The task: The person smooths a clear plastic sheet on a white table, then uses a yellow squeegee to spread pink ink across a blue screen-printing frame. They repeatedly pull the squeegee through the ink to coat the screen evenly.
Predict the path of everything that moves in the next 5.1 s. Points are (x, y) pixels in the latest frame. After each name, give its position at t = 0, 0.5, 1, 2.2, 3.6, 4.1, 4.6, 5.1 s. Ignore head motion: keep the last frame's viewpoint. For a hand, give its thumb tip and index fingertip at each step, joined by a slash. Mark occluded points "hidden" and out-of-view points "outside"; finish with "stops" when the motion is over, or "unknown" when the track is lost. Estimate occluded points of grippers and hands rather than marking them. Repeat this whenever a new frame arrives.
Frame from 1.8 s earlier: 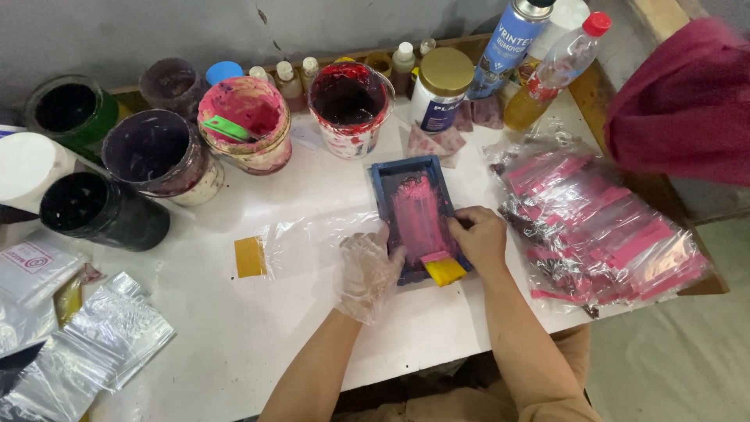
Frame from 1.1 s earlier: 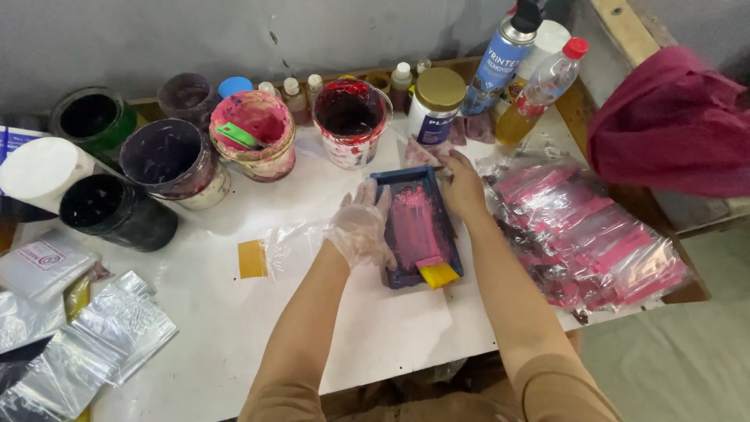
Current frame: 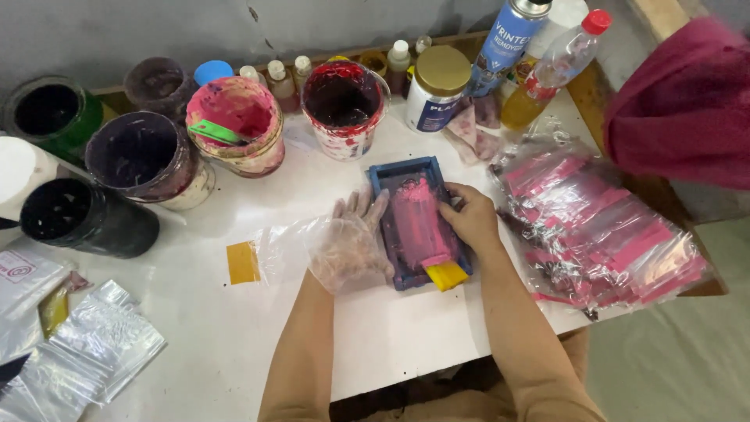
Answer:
yellow squeegee: (445, 274) (445, 274) (445, 274) (445, 274) (434, 247) (440, 223) (446, 234) (436, 251)
right hand: (438, 204)/(444, 186) (438, 205)/(443, 187) (441, 208)/(444, 190) (442, 204)/(443, 191) (445, 243)/(442, 237) (450, 218)/(446, 209) (450, 240)/(453, 230) (442, 254)/(444, 245)

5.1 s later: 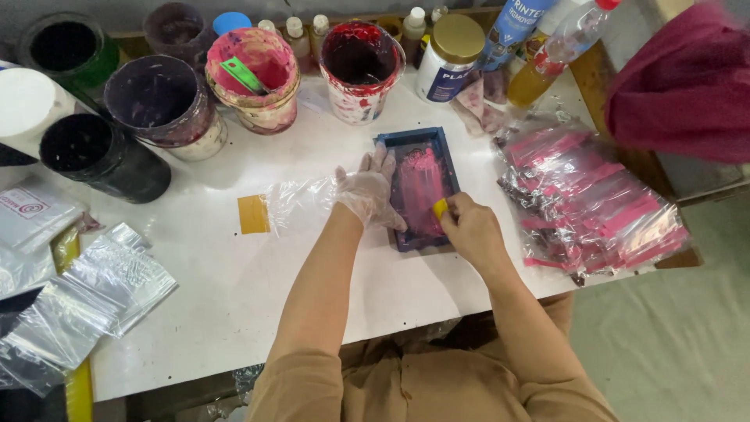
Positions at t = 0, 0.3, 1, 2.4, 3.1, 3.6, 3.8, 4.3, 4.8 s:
yellow squeegee: (441, 210) (441, 196) (445, 161) (421, 190) (420, 178) (419, 186) (421, 209) (419, 169) (424, 164)
right hand: (445, 215)/(447, 207) (452, 195)/(454, 187) (452, 163)/(456, 155) (435, 191)/(440, 195) (431, 181)/(436, 181) (431, 186)/(427, 187) (434, 211)/(429, 211) (431, 169)/(423, 170) (442, 168)/(432, 168)

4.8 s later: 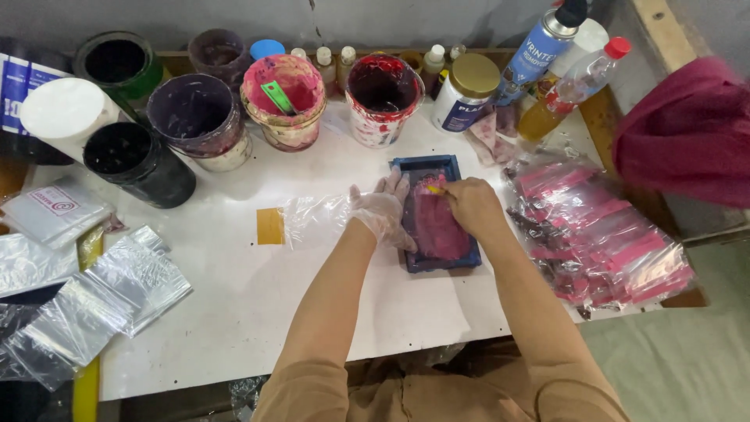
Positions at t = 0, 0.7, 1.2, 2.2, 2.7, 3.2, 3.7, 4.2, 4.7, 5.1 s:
yellow squeegee: (435, 189) (433, 236) (431, 204) (431, 205) (438, 246) (429, 204) (429, 209) (435, 253) (450, 263) (455, 262)
left hand: (425, 247)/(408, 179) (417, 243)/(410, 178) (402, 214)/(415, 179) (395, 218)/(413, 182) (396, 215)/(420, 183) (402, 215)/(419, 182) (397, 218)/(419, 180) (405, 222)/(416, 180) (410, 232)/(413, 180) (416, 212)/(388, 170)
right hand: (451, 193)/(442, 193) (450, 237)/(445, 238) (447, 205)/(438, 207) (447, 205)/(440, 209) (455, 249)/(450, 252) (441, 197)/(439, 206) (439, 203)/(439, 215) (451, 256)/(448, 262) (464, 273)/(454, 256) (557, 245)/(502, 226)

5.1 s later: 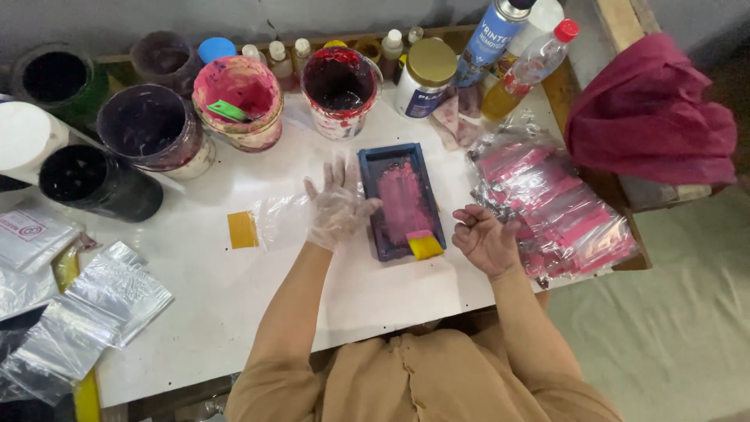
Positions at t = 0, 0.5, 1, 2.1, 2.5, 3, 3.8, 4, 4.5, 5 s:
left hand: (384, 202)/(354, 162) (372, 195)/(343, 167) (374, 195)/(344, 167) (358, 189)/(340, 168) (358, 191)/(344, 169) stops
right hand: (516, 223)/(467, 207) (442, 150)/(451, 143) (443, 127)/(449, 126) (444, 152)/(441, 154) (427, 188)/(433, 183) (425, 194)/(431, 186) stops

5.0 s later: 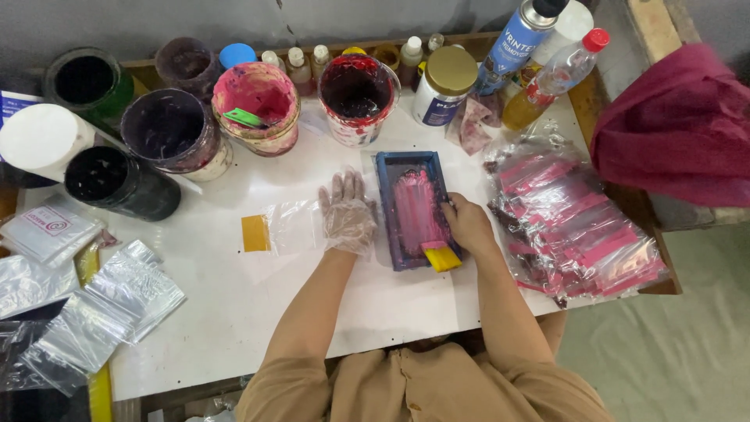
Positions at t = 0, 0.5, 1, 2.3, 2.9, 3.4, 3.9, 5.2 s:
blue screen-printing frame: (418, 210) (421, 208) (481, 185) (374, 221) (368, 210) (363, 209) (365, 210) (373, 209)
clear plastic bag: (309, 225) (309, 225) (309, 225) (309, 225) (309, 225) (303, 223) (294, 223) (286, 222)
left hand: (374, 203)/(359, 176) (373, 203)/(358, 176) (367, 199)/(352, 178) (360, 206)/(338, 203) (340, 208)/(333, 210) (340, 208)/(334, 205) (345, 208)/(339, 205) (352, 201)/(342, 188)
right hand: (444, 204)/(445, 197) (450, 204)/(449, 196) (506, 190)/(504, 188) (399, 215)/(404, 206) (418, 241)/(421, 230) (398, 233)/(409, 226) (409, 223)/(416, 215) (422, 222)/(423, 221)

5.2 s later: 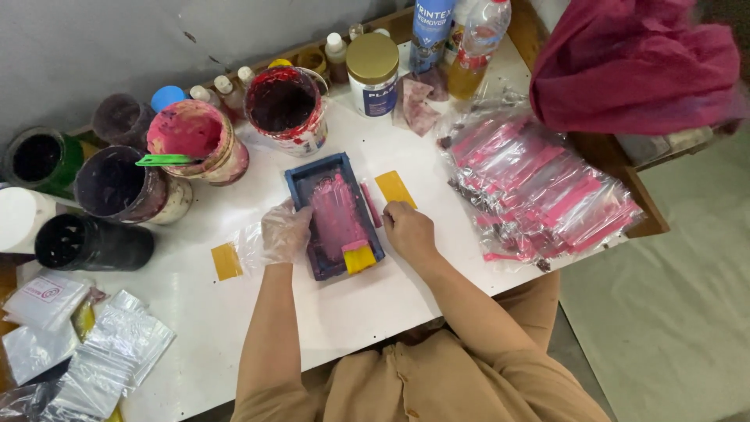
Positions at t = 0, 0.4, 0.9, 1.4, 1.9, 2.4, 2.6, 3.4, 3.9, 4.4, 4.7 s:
left hand: (310, 213)/(301, 202) (312, 212)/(305, 201) (313, 210)/(304, 201) (315, 205)/(305, 199) (315, 204)/(304, 198) (316, 202)/(305, 196) (315, 202)/(302, 196) (329, 262)/(304, 196) (334, 263)/(312, 195) (296, 216)/(290, 189) (310, 219)/(309, 189)
right hand: (386, 217)/(387, 216) (386, 217)/(387, 216) (387, 217)/(388, 216) (388, 218)/(388, 217) (388, 218)/(388, 217) (387, 218)/(388, 217) (387, 218)/(388, 217) (370, 238)/(372, 227) (363, 276)/(356, 256) (354, 283)/(348, 265) (356, 272)/(351, 265)

